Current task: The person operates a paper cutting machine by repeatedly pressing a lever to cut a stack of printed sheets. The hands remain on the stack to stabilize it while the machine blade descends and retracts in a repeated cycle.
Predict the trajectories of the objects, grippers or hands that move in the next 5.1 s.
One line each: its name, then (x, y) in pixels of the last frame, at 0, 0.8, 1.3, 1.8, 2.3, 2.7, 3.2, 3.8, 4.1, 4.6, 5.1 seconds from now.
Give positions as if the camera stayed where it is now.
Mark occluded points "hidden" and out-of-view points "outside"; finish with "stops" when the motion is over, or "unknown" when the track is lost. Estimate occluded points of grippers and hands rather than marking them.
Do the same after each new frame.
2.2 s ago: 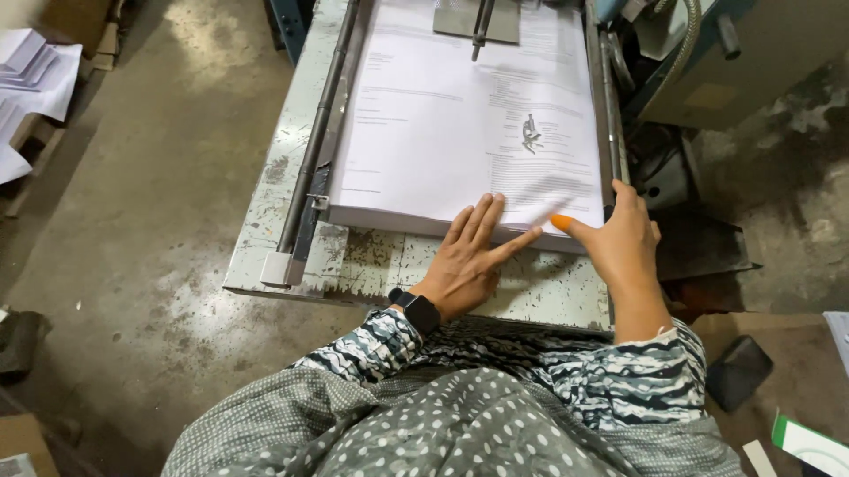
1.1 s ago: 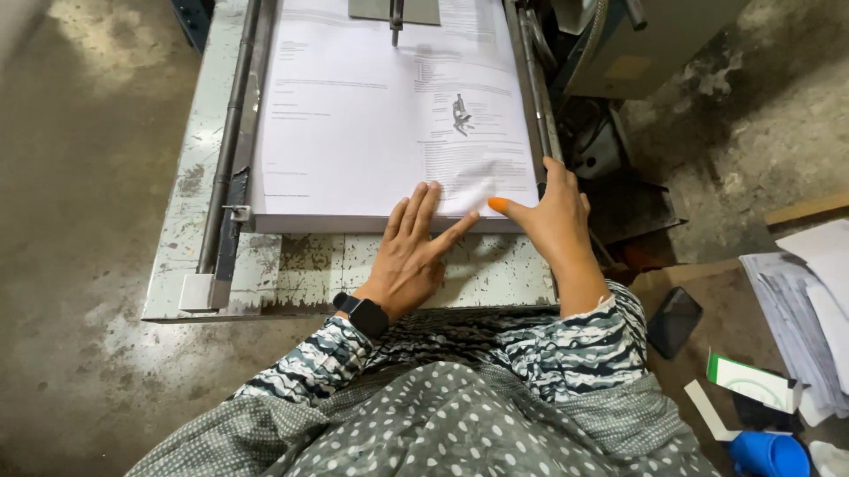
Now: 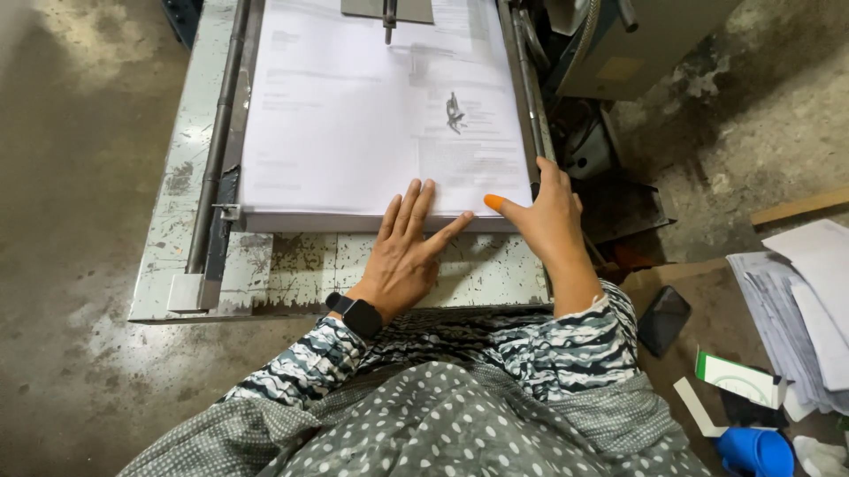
white printed paper sheets: (387, 106) (389, 109) (390, 108) (389, 108) (388, 109) (375, 103) (363, 96) (391, 102) (396, 105) stops

